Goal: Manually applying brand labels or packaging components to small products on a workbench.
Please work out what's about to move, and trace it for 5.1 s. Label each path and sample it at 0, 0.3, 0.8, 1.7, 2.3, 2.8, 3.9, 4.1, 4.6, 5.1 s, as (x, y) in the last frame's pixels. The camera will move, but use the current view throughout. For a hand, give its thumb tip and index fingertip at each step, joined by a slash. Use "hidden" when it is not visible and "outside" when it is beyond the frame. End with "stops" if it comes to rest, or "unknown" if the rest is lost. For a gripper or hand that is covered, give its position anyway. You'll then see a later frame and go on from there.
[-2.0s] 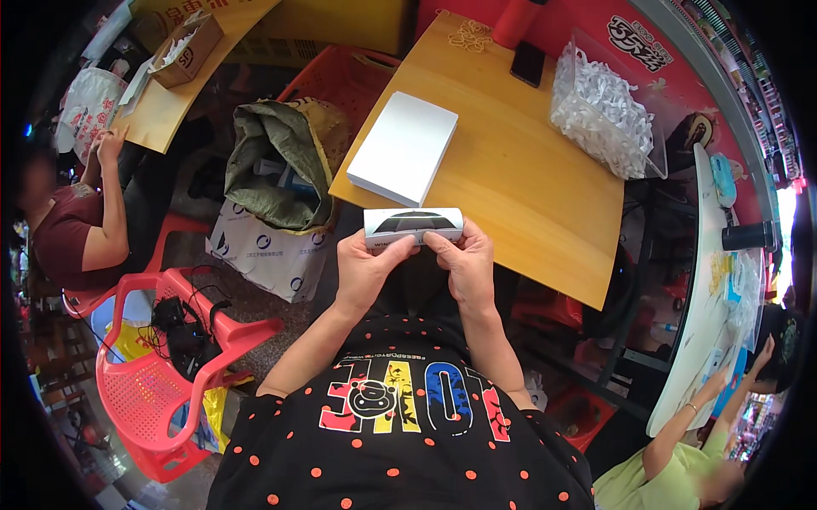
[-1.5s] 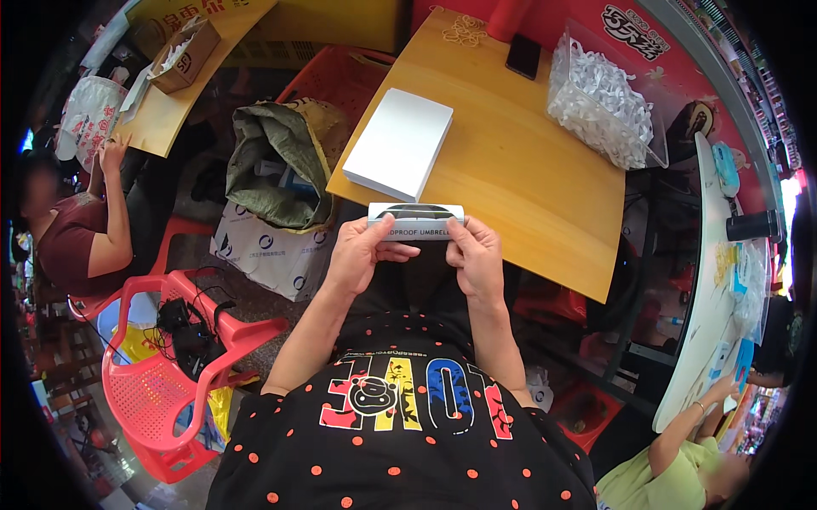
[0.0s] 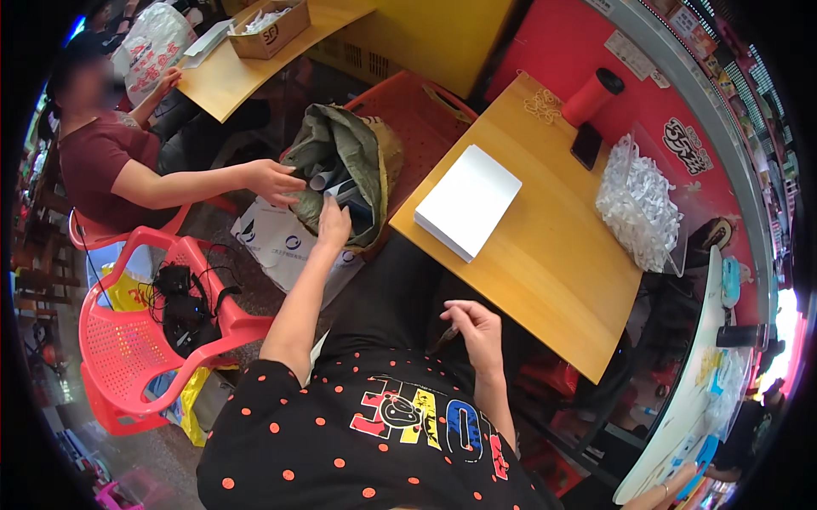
printed paper umbrella sleeve: (470, 200) (470, 200) (466, 201) (481, 313) (557, 340) (496, 291) (484, 277) (483, 274) stops
left hand: (345, 203)/(336, 194) (335, 234)/(328, 219) (363, 271)/(368, 265) (451, 300)/(467, 270) (536, 345)/(549, 356) (457, 293)/(466, 287) (458, 281)/(466, 276) (457, 276)/(467, 272) (453, 267)/(463, 268) (455, 265)/(468, 269)
right hand: (455, 309)/(449, 303) (470, 257)/(486, 230) (472, 259)/(475, 246) (526, 370)/(524, 365) (578, 347)/(575, 342) (527, 309)/(530, 305) (520, 287)/(521, 282) (518, 284)/(518, 279) (511, 283)/(513, 277) (510, 284)/(510, 276)

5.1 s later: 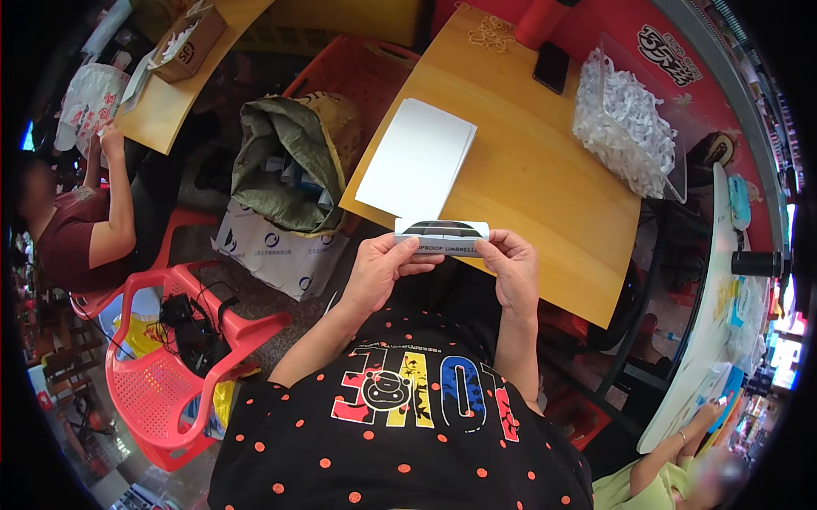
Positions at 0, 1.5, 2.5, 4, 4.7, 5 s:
printed paper umbrella sleeve: (442, 237) (440, 225) (451, 207) (454, 231) (454, 230) (443, 234)
white adhesive backing strip: hidden hidden hidden hidden (498, 317) (639, 120)
left hand: (412, 238)/(429, 236) (430, 245)/(435, 230) (448, 232)/(451, 215) (441, 256)/(449, 240) (441, 250)/(447, 236) (428, 252)/(435, 236)
right hand: (479, 244)/(479, 235) (479, 250)/(484, 245) (486, 231)/(493, 225) (491, 241)/(492, 246) (549, 333)/(556, 334) (653, 108)/(651, 108)

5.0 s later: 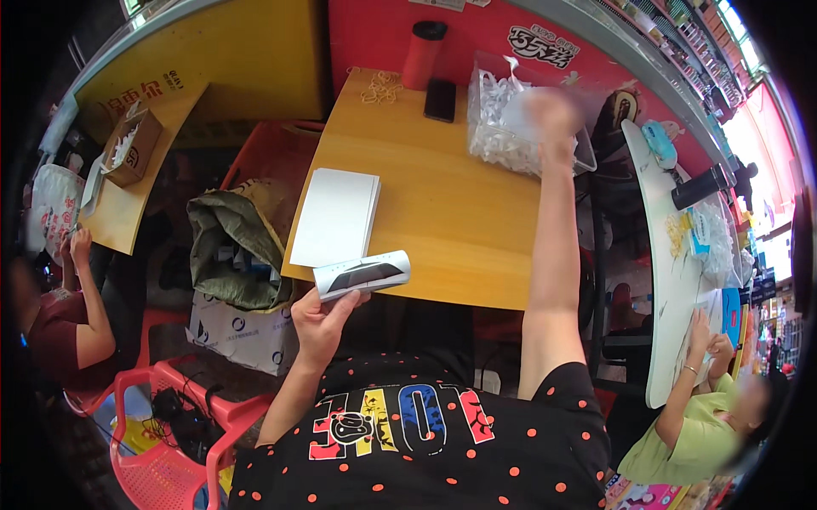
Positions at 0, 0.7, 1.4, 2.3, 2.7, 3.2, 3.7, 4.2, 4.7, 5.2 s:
printed paper umbrella sleeve: (363, 274) (359, 257) (372, 266) (384, 279) (343, 310) (239, 308) (245, 264) hidden hidden hidden
printed paper umbrella sleeve: (336, 217) (336, 217) (336, 217) (336, 217) (336, 217) (336, 217) (336, 217) (334, 215) (377, 233) (344, 284)
left hand: (353, 292)/(356, 277) (340, 266)/(348, 259) (361, 276)/(366, 270) (351, 283)/(353, 291) (310, 315)/(314, 328) (222, 311)/(228, 317) (251, 266)/(247, 260) (246, 245)/(224, 250) (224, 243)/(208, 254) (237, 282)/(257, 286)
right hand: (527, 98)/(527, 99) (406, 264)/(411, 259) (387, 269)/(388, 257) (416, 276)/(419, 287) (378, 285)/(374, 297) (410, 264)/(403, 271) (356, 282)/(356, 248) (351, 269)/(354, 267) (412, 253)/(415, 241) (393, 299)/(394, 286)

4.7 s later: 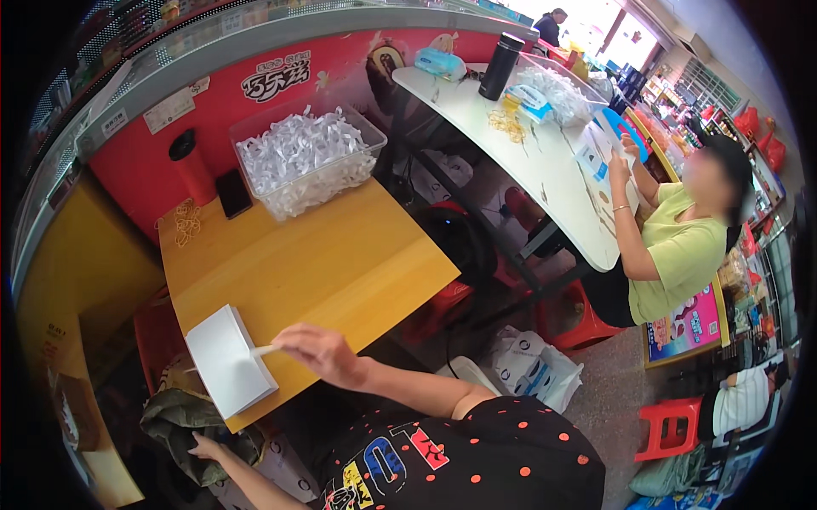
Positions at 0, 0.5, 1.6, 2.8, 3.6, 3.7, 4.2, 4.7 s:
printed paper umbrella sleeve: (255, 353) (261, 411) (290, 411) (291, 394) stops
left hand: (189, 431)/(187, 448) (209, 461)/(225, 452) (298, 435)/(298, 415) (289, 415)/(291, 401) (285, 410)/(293, 398) (286, 410)/(292, 397) (285, 413)/(293, 396) (284, 405)/(291, 394)
right hand: (289, 348)/(280, 340) (300, 396)/(290, 388) (309, 378)/(304, 378) (311, 371)/(310, 365) (310, 370)/(312, 366) (310, 369)/(311, 366) stops

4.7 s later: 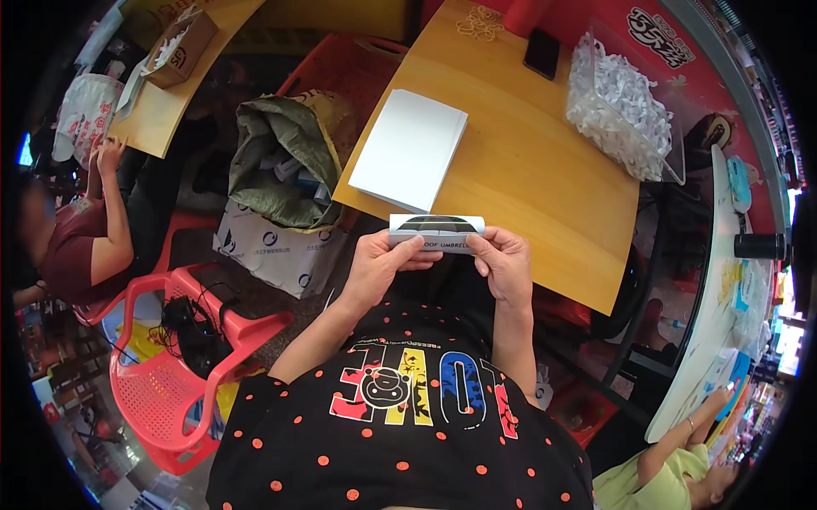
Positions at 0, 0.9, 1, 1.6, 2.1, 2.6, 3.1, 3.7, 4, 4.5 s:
printed paper umbrella sleeve: (437, 233) (428, 226) (428, 226) (440, 215) (436, 212) (432, 220) (431, 227) (435, 225) (436, 225) (438, 211)
left hand: (417, 238)/(430, 235) (419, 245)/(426, 229) (419, 244)/(427, 228) (434, 239)/(437, 221) (432, 236)/(433, 218) (422, 246)/(423, 228) (417, 253)/(419, 238) (425, 252)/(427, 234) (427, 253)/(430, 236) (428, 235)/(431, 214)
right hand: (473, 239)/(468, 232) (470, 249)/(477, 245) (470, 250)/(477, 245) (480, 237)/(485, 230) (474, 235)/(481, 229) (480, 234)/(478, 228) (473, 235)/(471, 237) (490, 231)/(487, 230) (479, 235)/(477, 236) (620, 230)/(607, 213)

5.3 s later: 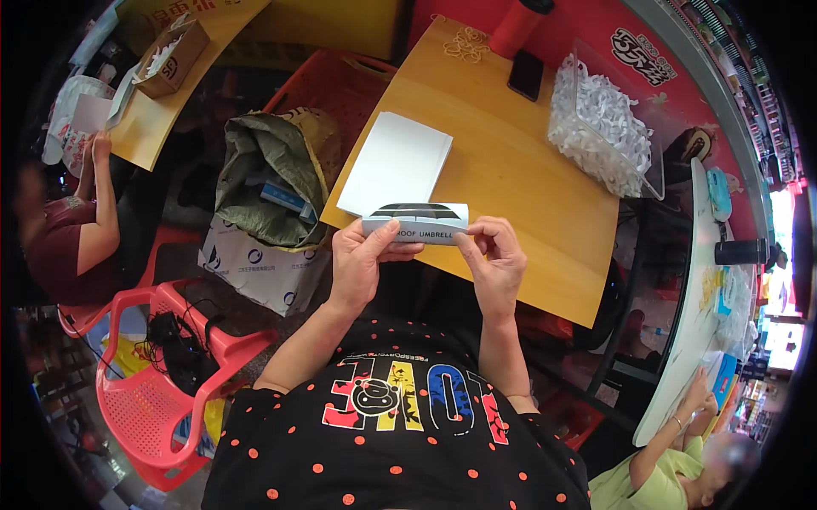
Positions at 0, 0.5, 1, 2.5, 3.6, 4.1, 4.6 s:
printed paper umbrella sleeve: (416, 223) (415, 225) (434, 231) (283, 218) hidden hidden hidden
printed paper umbrella sleeve: (396, 163) (396, 163) (396, 163) (396, 163) (392, 173) (372, 277) (419, 274)
left hand: (390, 221)/(405, 220) (396, 229)/(408, 223) (434, 243)/(427, 229) (269, 216)/(269, 225) (318, 241)/(325, 234) (348, 247)/(352, 219) (391, 296)/(416, 293)
right hand: (457, 238)/(469, 233) (465, 231)/(467, 227) (455, 237)/(454, 226) (439, 249)/(427, 251) (408, 229)/(404, 225) (426, 327)/(423, 318) (453, 265)/(446, 263)

